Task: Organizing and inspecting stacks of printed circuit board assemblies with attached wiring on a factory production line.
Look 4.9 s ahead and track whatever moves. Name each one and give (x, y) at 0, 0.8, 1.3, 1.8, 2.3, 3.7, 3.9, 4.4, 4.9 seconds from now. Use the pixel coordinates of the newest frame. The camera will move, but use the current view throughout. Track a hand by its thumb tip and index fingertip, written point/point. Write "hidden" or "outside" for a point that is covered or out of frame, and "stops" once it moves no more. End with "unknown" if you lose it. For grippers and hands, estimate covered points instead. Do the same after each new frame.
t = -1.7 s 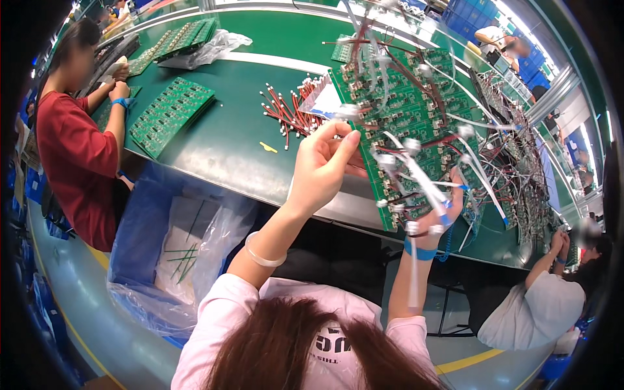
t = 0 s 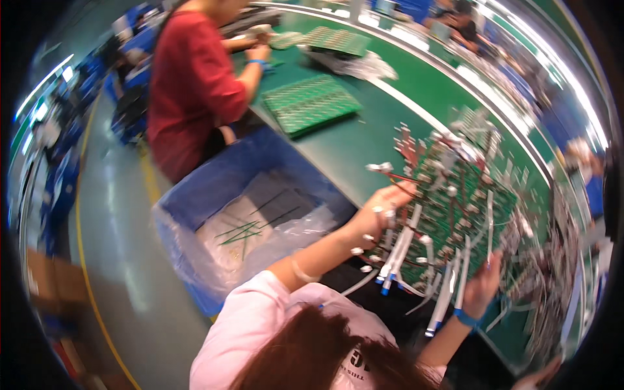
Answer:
wired green circuit board half-panel: (425, 214) (446, 240) (433, 253) (428, 263) (429, 258) (542, 156) (538, 165) (535, 171) (536, 208)
wired green circuit board half-panel: (475, 226) (461, 270) (449, 278) (443, 287) (443, 281) (548, 212) (537, 227) (544, 223) (532, 232)
left hand: (416, 196)/(419, 193) (452, 227)/(448, 219) (444, 243)/(446, 239) (438, 250)/(438, 250) (432, 232)/(438, 245) (530, 133)/(531, 138) (528, 154)/(530, 152) (530, 161)/(531, 162) (535, 194)/(530, 194)
right hand: (497, 266)/(486, 257) (484, 268)/(476, 266) (475, 271)/(464, 284) (470, 276)/(460, 284) (472, 281)/(463, 273) (558, 209)/(557, 210) (547, 225)/(547, 223) (549, 231)/(547, 225) (544, 231)/(542, 231)

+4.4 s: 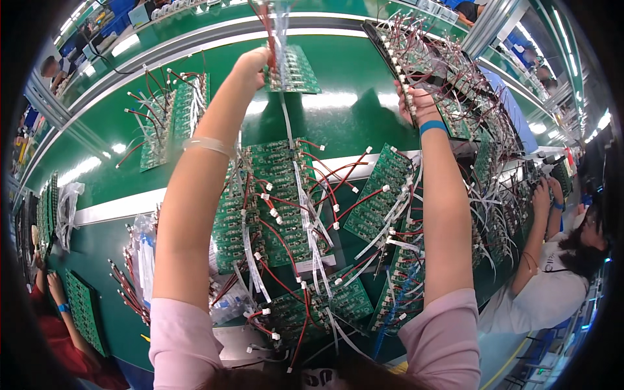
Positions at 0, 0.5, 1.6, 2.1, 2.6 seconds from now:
wired green circuit board half-panel: (291, 70) (360, 101) (348, 111) stops
wired green circuit board half-panel: (401, 78) (394, 98) (399, 132) stops
full green circuit board panel with wires: (268, 203) (268, 203) (268, 203) (277, 183) (86, 322)
left hand: (288, 51)/(292, 51) (346, 76)/(341, 79) (207, 166)/(205, 157) (236, 142)/(229, 144) (37, 204)/(41, 197)
right hand: (417, 89)/(408, 84) (409, 93)/(406, 93) (372, 158)/(384, 92) outside/(509, 387) outside

